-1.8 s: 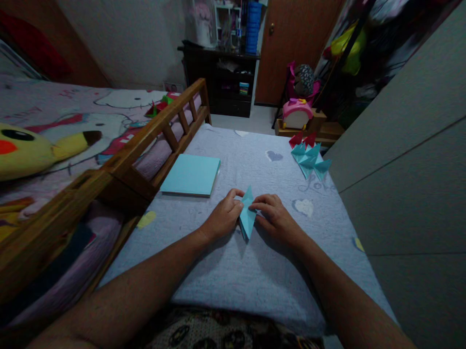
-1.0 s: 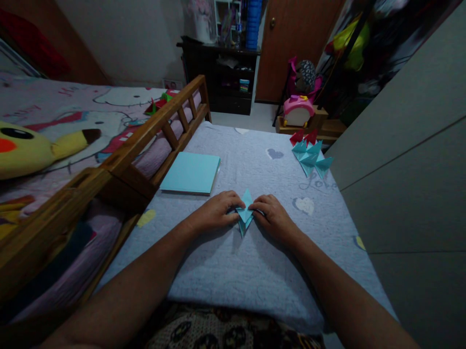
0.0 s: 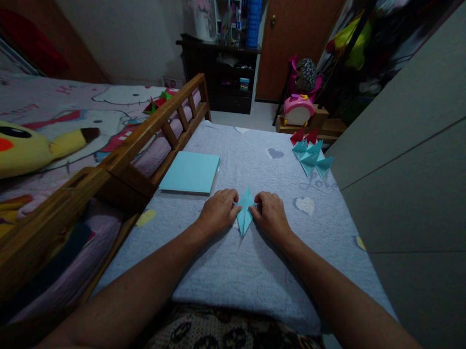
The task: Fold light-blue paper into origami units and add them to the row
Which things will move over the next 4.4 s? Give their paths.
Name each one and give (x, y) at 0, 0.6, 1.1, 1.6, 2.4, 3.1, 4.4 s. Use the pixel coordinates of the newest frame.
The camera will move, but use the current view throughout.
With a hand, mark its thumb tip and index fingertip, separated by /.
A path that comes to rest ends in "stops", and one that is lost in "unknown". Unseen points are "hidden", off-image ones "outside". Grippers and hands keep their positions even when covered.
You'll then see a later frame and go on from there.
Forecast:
light-blue folded origami paper: (245, 212) (246, 213) (245, 213) (246, 213) (246, 212) (250, 203) (253, 208)
left hand: (239, 207)/(237, 206) (244, 218)/(244, 216) (242, 220)/(239, 220) (241, 221)/(237, 223) (234, 210)/(238, 211) (240, 204)/(242, 206) (249, 207)/(248, 209)
right hand: (252, 205)/(253, 205) (251, 208)/(249, 205) (254, 216)/(243, 211) (262, 217)/(252, 216) (258, 213)/(254, 213) (258, 210)/(263, 196) (266, 210)/(261, 206)

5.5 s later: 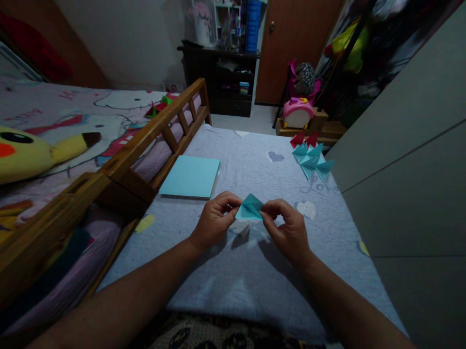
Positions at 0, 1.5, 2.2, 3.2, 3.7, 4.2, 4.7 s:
light-blue folded origami paper: (250, 208) (258, 213) (256, 218) (255, 220) (253, 217) (252, 215) (248, 209)
left hand: (244, 210)/(246, 210) (251, 220)/(252, 212) (250, 219)/(255, 218) (252, 218)/(256, 215) (254, 219)/(250, 200) (256, 218)/(256, 212) (254, 215)/(255, 210)
right hand: (264, 213)/(263, 214) (261, 211)/(257, 214) (257, 213)/(257, 218) (256, 212)/(255, 214) (253, 214)/(255, 217) (259, 216)/(257, 218) (252, 221)/(252, 215)

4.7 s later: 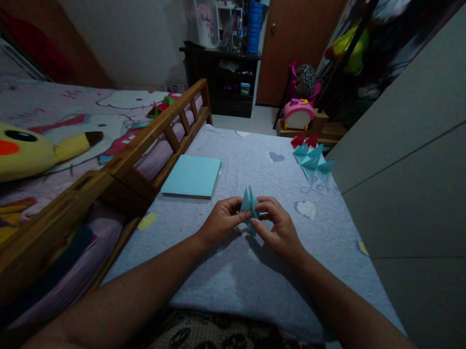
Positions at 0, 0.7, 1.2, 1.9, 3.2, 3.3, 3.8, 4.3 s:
light-blue folded origami paper: (249, 207) (252, 213) (254, 215) (257, 222) (256, 220) (255, 219) (255, 223) (256, 225)
left hand: (255, 214)/(256, 209) (260, 216)/(259, 213) (263, 215)/(259, 215) (264, 223)/(261, 221) (265, 216)/(262, 226) (263, 214)/(261, 224) (264, 217)/(260, 227) (264, 219)/(257, 230)
right hand: (252, 220)/(252, 214) (257, 212)/(256, 213) (258, 208)/(259, 207) (259, 208)/(263, 212) (265, 203)/(264, 202) (264, 202)/(268, 198) (265, 203)/(266, 211) (263, 202)/(267, 206)

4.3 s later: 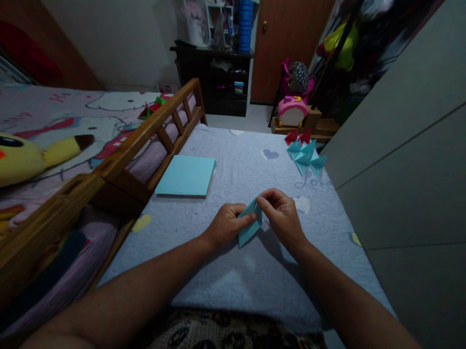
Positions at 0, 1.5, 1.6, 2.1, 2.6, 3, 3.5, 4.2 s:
light-blue folded origami paper: (250, 221) (253, 220) (254, 220) (250, 212) (246, 211) (246, 211) (245, 216) (245, 216)
left hand: (258, 215)/(252, 227) (257, 214)/(253, 229) (258, 215)/(254, 229) (254, 210)/(253, 217) (250, 205)/(248, 211) (246, 206)/(243, 191) (241, 212)/(243, 213) (234, 219)/(237, 221)
right hand: (256, 199)/(260, 202) (257, 199)/(257, 205) (260, 197)/(258, 201) (256, 200)/(257, 199) (250, 206)/(253, 212) (253, 205)/(255, 204) (251, 211)/(248, 214) (265, 218)/(253, 220)

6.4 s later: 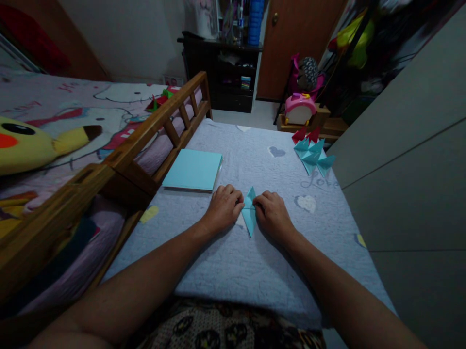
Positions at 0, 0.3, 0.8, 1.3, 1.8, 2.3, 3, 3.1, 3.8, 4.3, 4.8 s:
left hand: (243, 203)/(241, 205) (245, 206)/(249, 206) (250, 215)/(255, 212) (247, 217)/(250, 215) (246, 217)/(248, 216) (246, 217)/(252, 212) (245, 217)/(251, 214) (246, 219)/(251, 216) (245, 218)/(252, 216) (246, 216)/(252, 213) (244, 207)/(248, 205)
right hand: (255, 205)/(252, 206) (253, 206)/(253, 205) (257, 207)/(249, 201) (255, 205)/(251, 198) (262, 206)/(255, 197) (256, 211)/(248, 204) (253, 208)/(248, 196) (253, 210)/(246, 199) (250, 204)/(248, 191) (257, 202)/(256, 185) (258, 209)/(257, 206)

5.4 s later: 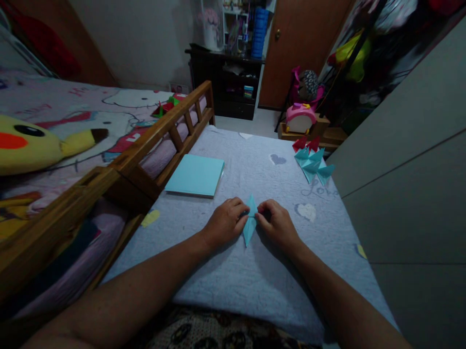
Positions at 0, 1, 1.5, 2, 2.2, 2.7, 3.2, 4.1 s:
light-blue folded origami paper: (250, 218) (254, 217) (252, 209) stops
left hand: (247, 217)/(251, 215) (249, 213)/(252, 209) (247, 219)/(247, 219) (248, 213)/(244, 215) (248, 211)/(244, 214) (246, 211)/(243, 215) (249, 216)/(259, 213) (248, 214)/(256, 206)
right hand: (258, 214)/(259, 214) (257, 216)/(250, 217) (259, 217)/(254, 218) (260, 211)/(259, 214) (259, 210)/(261, 214) (259, 210)/(261, 215) (258, 210)/(261, 215) (256, 210)/(261, 193)

